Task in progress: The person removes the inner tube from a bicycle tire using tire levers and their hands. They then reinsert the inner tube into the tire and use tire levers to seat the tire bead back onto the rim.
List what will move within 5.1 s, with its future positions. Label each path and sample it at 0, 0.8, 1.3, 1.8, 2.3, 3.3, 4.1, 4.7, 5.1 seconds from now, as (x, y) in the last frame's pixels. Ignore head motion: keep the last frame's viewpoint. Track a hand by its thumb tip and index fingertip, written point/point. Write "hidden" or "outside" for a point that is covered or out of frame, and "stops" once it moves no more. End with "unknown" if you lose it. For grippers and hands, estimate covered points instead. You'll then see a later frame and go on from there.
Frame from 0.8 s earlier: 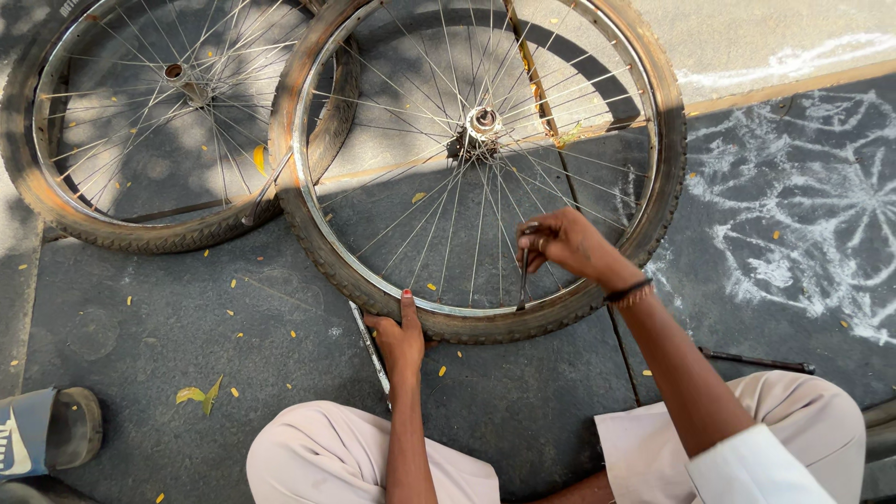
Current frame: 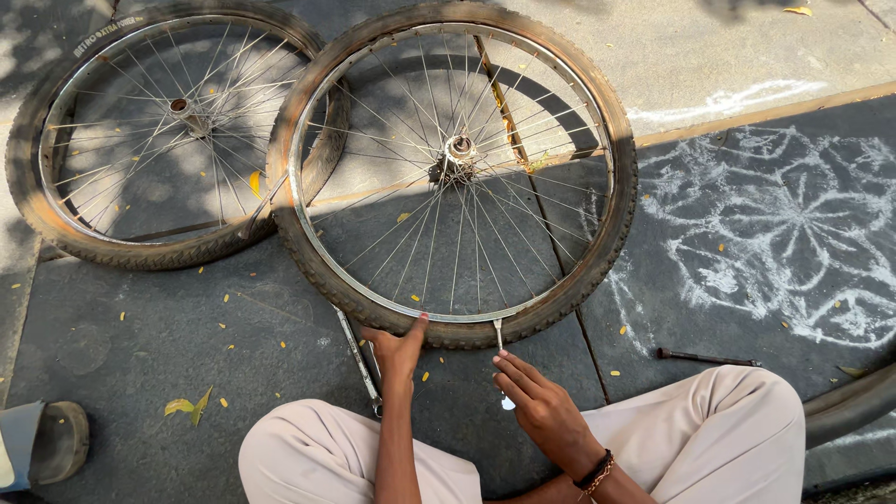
flat metal tire lever: (501, 361) (531, 343) (532, 345) (511, 352) (573, 339) (538, 340) (458, 278) (451, 277) (449, 316)
left hand: (423, 315)/(367, 322) (476, 347)/(477, 319) (476, 345)/(477, 327) (478, 344)/(474, 338) (465, 347)/(464, 334) (403, 314)/(362, 319) (414, 316)/(406, 318) (427, 316)/(382, 314) (424, 314)/(387, 313)
right hand: (520, 395)/(500, 379) (564, 363)/(549, 347) (551, 364)/(530, 342) (523, 365)/(505, 341) (596, 343)/(586, 330) (564, 341)/(558, 329) (471, 247)/(464, 247) (447, 247)/(448, 253) (461, 321)/(442, 307)

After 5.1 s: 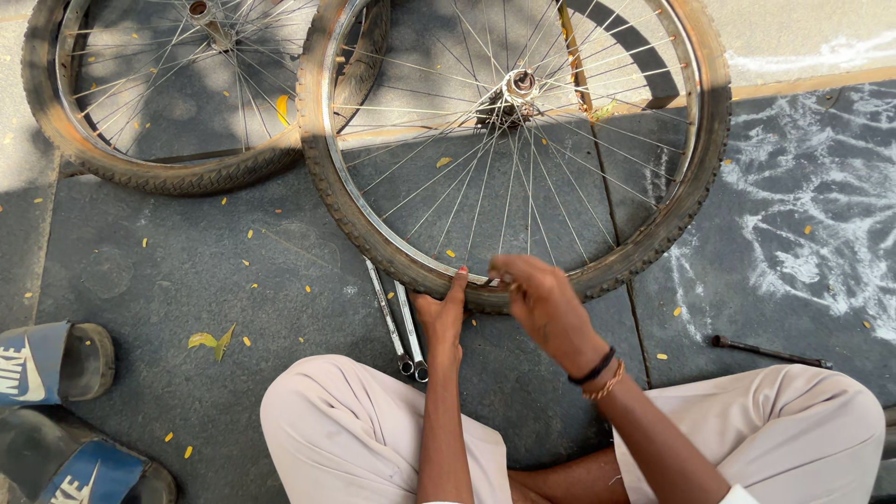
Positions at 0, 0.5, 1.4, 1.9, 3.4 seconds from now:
flat metal tire lever: (501, 279) (495, 324) (587, 299) (526, 232) (518, 331)
left hand: (465, 271)/(422, 266) (460, 277)/(432, 266) (476, 278)/(424, 273) (484, 284)/(449, 282) (484, 281)/(456, 278)
right hand: (513, 285)/(494, 269) (507, 359)/(495, 346) (614, 310)/(607, 290) (530, 195)/(522, 200) (534, 366)/(520, 351)

